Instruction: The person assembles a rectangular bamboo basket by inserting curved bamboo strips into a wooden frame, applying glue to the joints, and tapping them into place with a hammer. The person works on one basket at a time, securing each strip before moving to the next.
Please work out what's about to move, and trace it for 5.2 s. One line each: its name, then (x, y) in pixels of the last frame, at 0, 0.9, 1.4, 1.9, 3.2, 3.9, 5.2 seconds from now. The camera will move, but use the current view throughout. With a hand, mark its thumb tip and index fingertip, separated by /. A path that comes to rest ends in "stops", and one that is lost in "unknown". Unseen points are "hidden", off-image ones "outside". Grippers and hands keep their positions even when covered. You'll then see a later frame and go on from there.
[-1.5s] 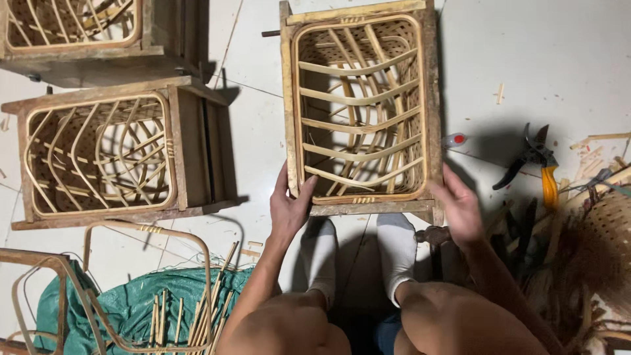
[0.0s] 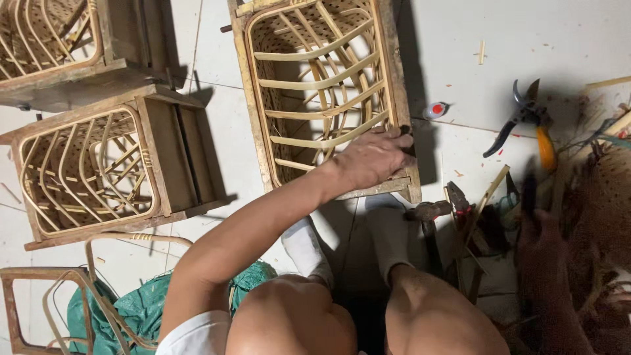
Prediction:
black knife: (529, 195) (406, 197) (406, 194) (402, 186) (420, 209) (467, 174) (443, 146)
left hand: (396, 156)/(415, 154) (383, 163)/(380, 165) (382, 166)/(397, 162) (383, 171)/(403, 156) (352, 130)/(353, 118) (354, 199)/(368, 174) (355, 206)/(368, 177)
right hand: (524, 221)/(533, 213) (419, 225)/(416, 195) (421, 218)/(416, 187) (416, 208)/(408, 179) (439, 222)/(440, 192) (468, 192)/(475, 174) (453, 124)/(465, 109)

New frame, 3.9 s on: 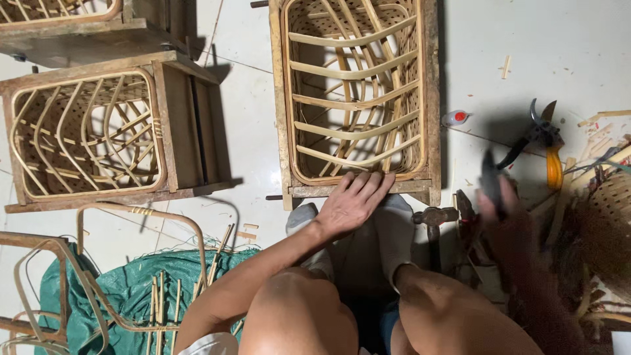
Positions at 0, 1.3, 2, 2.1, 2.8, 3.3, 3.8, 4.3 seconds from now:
black knife: (491, 182) (481, 150) (481, 150) (481, 150) (481, 150) (481, 150) hidden hidden
small glue bottle with red cap: (456, 118) (456, 118) (480, 170) (469, 188) (443, 178) (448, 176) (473, 117) (455, 122)
right hand: (482, 200)/(489, 184) (474, 132)/(487, 119) (468, 185)/(475, 163) (462, 203)/(472, 182) (447, 192)/(449, 168) (444, 188)/(447, 165) (456, 124)/(469, 121) (464, 154)/(465, 155)

